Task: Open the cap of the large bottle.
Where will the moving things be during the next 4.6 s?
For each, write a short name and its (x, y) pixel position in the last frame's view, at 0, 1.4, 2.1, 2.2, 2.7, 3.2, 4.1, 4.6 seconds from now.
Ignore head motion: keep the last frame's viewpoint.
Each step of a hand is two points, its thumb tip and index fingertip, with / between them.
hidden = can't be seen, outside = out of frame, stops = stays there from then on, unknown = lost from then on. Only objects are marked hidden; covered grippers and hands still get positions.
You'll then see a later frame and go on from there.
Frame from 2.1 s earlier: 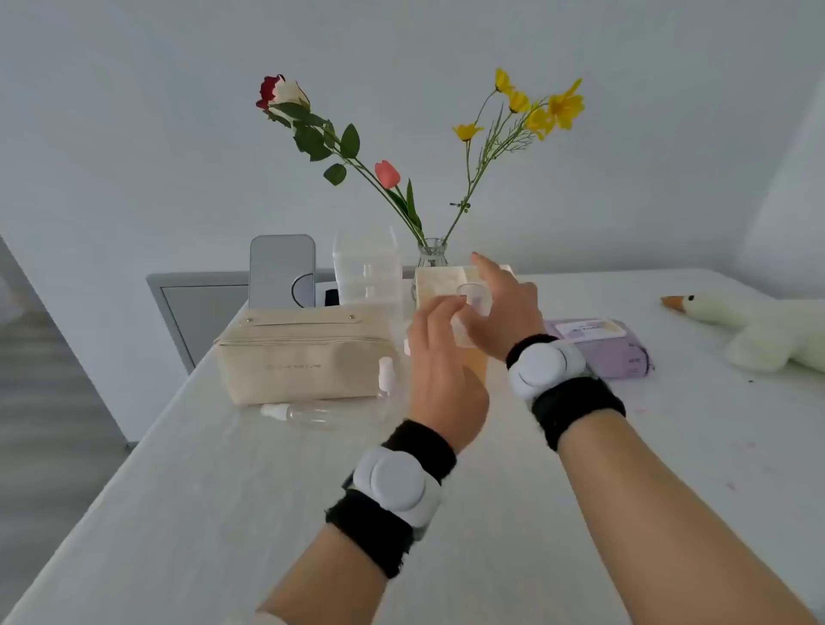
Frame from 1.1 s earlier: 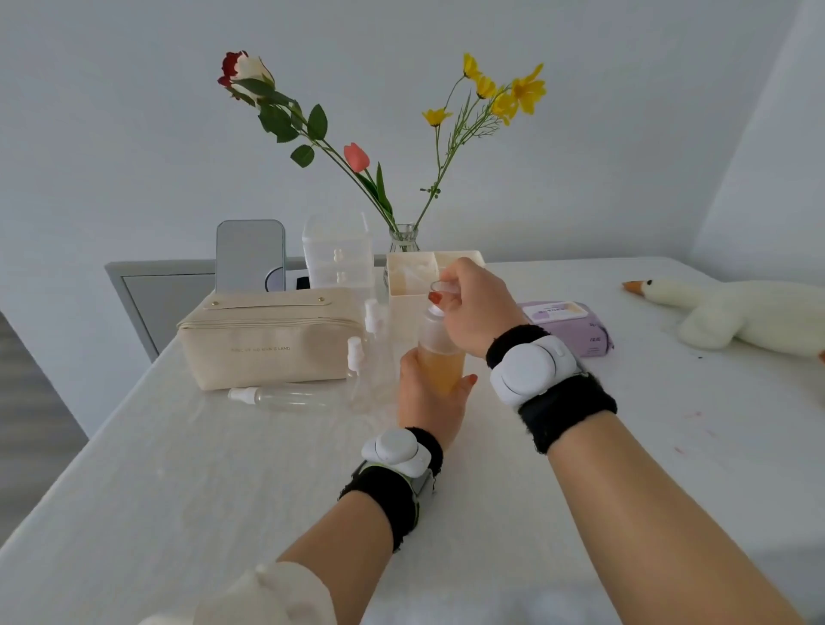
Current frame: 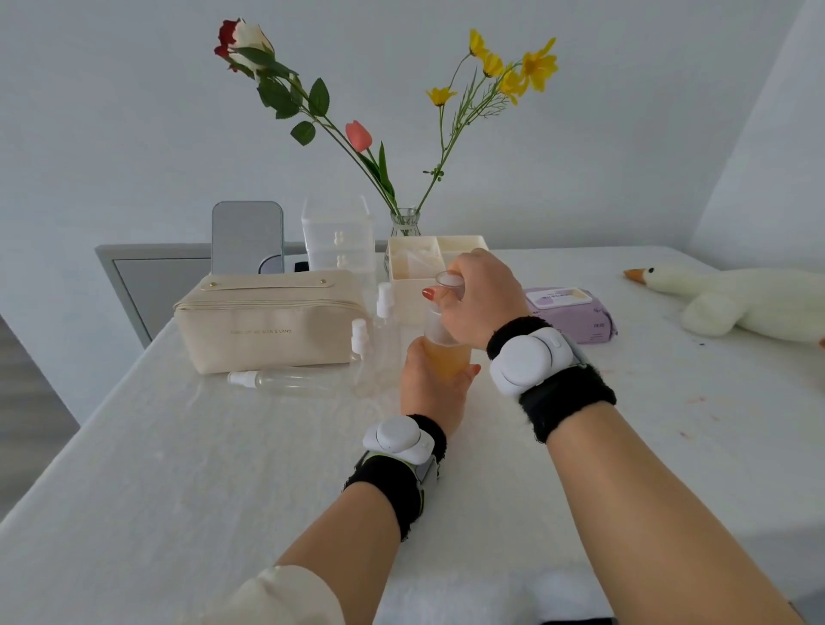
left hand: (468, 366)/(437, 351) (476, 367)/(438, 351) (477, 366)/(439, 348) (477, 366)/(439, 348) (475, 366)/(441, 350) (482, 366)/(444, 355) stops
right hand: (436, 286)/(450, 284) (416, 289)/(468, 269) (422, 289)/(445, 257) (425, 296)/(442, 253) (422, 295)/(465, 268) (427, 298)/(460, 283) (444, 284)/(454, 285) (452, 285)/(445, 286)

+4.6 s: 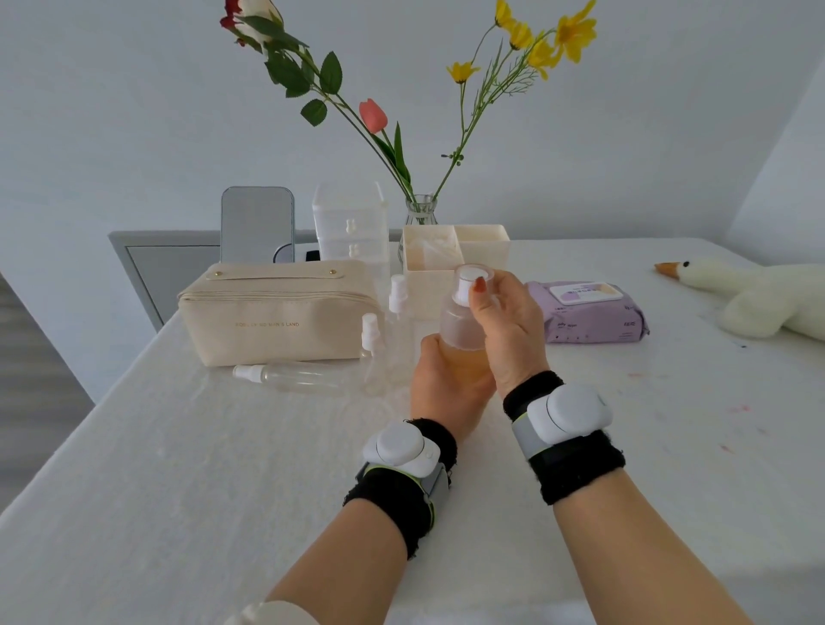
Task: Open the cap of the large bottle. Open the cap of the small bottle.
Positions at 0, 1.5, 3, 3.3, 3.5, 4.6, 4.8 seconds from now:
round white bottle cap: (472, 281) (473, 278) (506, 336) (502, 341) (500, 347) stops
left hand: (505, 364)/(462, 348) (502, 365)/(460, 351) (495, 365)/(454, 340) (495, 366)/(452, 339) (495, 363)/(453, 339) (454, 382)/(430, 327) (390, 363)/(377, 336)
right hand: (472, 279)/(463, 280) (456, 285)/(473, 281) (493, 348)/(504, 322) (494, 354)/(500, 326) (514, 345)/(519, 316) (463, 358)/(495, 313) (483, 346)/(522, 312)

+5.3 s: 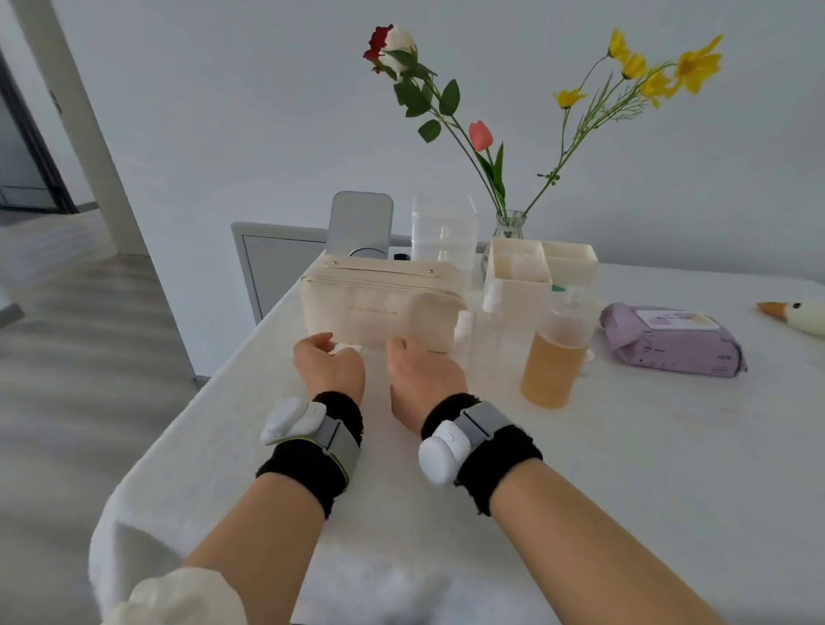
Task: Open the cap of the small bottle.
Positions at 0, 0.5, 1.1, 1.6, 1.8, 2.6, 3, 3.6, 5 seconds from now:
small clear bottle: (375, 357) (392, 342) (432, 340) (451, 371) (448, 373) stops
white spray cap with tube: (346, 349) (367, 304) (459, 315) (482, 345) (481, 347) (482, 334) (481, 334) (483, 331) (490, 321)
left hand: (344, 355)/(330, 336) (372, 332)/(370, 337) (466, 348)/(446, 332) (478, 376)/(468, 360) (475, 374)/(468, 356) (465, 367)/(460, 354) stops
right hand: (410, 377)/(400, 356) (383, 353)/(401, 343) (442, 281)/(475, 304) (473, 326)/(500, 343) (480, 330)/(495, 343) (464, 337)/(472, 329) (467, 341)/(467, 315) (460, 335)/(478, 327) (468, 320)/(481, 309)

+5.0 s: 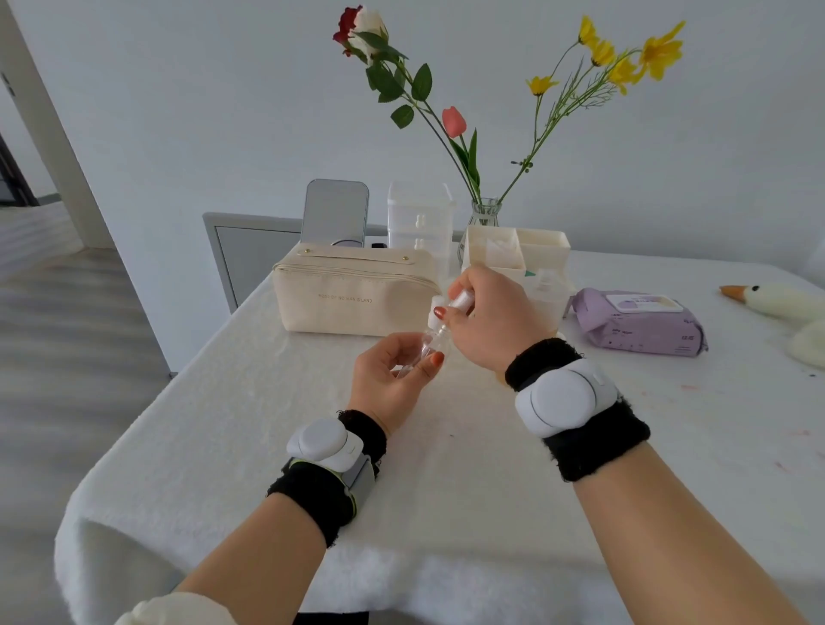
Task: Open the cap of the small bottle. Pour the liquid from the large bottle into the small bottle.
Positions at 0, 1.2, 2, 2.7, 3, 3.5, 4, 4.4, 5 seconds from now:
small clear bottle: (415, 357) (378, 331) (353, 333) (379, 337) (433, 345) (482, 348) (485, 344) stops
white spray cap with tube: (460, 304) (411, 346) (385, 355) (375, 359) stops
clear plastic funnel: (495, 251) (495, 251) (495, 251) (495, 251) (495, 251) (495, 251) (495, 251) (500, 254) (536, 226)
left hand: (437, 352)/(432, 340) (391, 326)/(382, 323) (370, 324)/(348, 320) (398, 334)/(382, 316) (461, 342)/(441, 328) (505, 354)/(482, 333) (506, 353)/(488, 331) (506, 348)/(486, 325) (505, 350)/(482, 328)
right hand: (439, 304)/(451, 293) (412, 333)/(412, 335) (380, 355)/(386, 353) (417, 329)/(414, 321) (463, 271)/(461, 265) (582, 263)/(575, 249) (531, 269)/(526, 260) (512, 266)/(512, 258) (567, 218)/(564, 216)

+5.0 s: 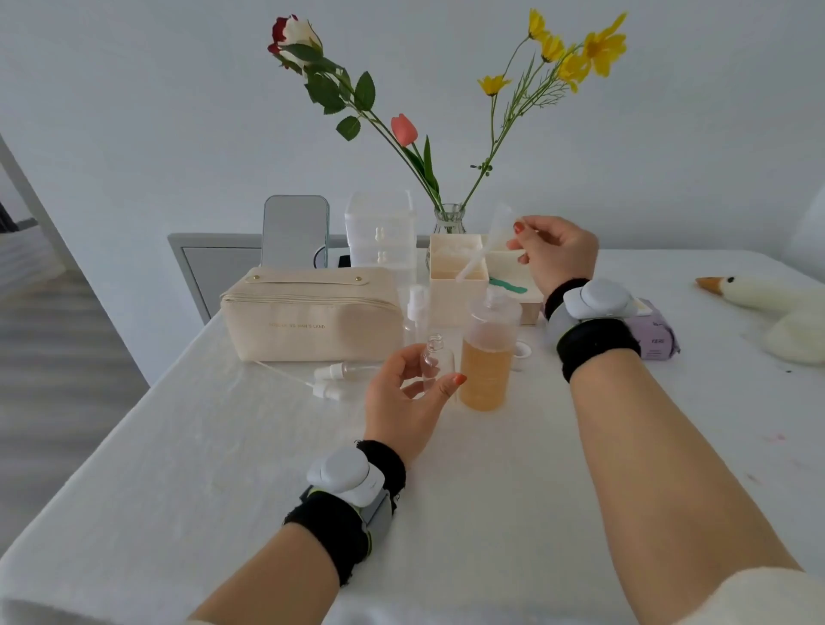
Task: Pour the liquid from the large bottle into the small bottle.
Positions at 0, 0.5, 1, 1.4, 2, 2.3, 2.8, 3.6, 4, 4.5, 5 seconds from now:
large translucent bottle of amber liquid: (489, 352) (489, 352) (489, 352) (489, 352) (488, 350) (489, 345) (478, 283) (446, 267) stops
small clear bottle: (436, 366) (424, 369) (404, 375) (403, 375) (391, 374) (384, 368) (380, 369) (385, 369) (385, 370) (384, 369) (387, 376)
clear plastic funnel: (494, 236) (452, 211) (413, 282) (403, 312) (408, 316) (395, 312) stops
left hand: (459, 375)/(435, 352) (451, 373)/(421, 350) (434, 377)/(403, 350) (432, 376)/(396, 343) (416, 346)/(405, 349) (410, 340)/(405, 349) (403, 342)/(400, 360) (401, 342)/(402, 344) (402, 343)/(403, 345) (400, 344)/(403, 342) (413, 356)/(401, 342)
right hand: (521, 227)/(519, 225) (492, 204)/(490, 204) (429, 280)/(425, 282) (425, 324)/(410, 303) (446, 363)/(508, 343) (451, 358)/(501, 344) (468, 322)/(493, 261) (489, 296)/(453, 236) (486, 281)/(448, 229) (486, 276)/(448, 229) (492, 275)/(449, 231)

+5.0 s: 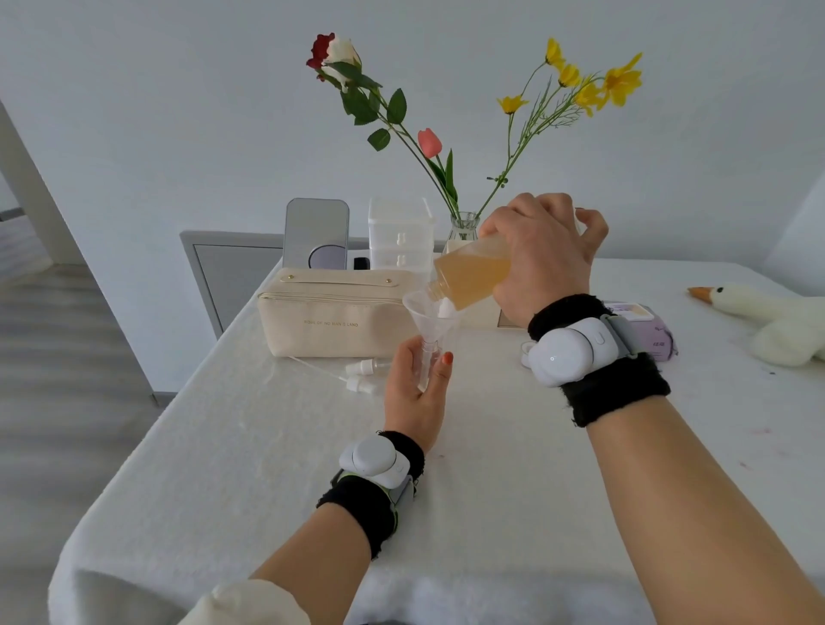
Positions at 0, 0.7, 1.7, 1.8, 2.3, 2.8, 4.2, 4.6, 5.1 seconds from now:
left hand: (447, 352)/(438, 340) (448, 356)/(436, 344) (449, 357)/(435, 345) (449, 356)/(435, 343) (450, 354)/(435, 334) (461, 334)/(442, 322) (461, 329)/(436, 310) stops

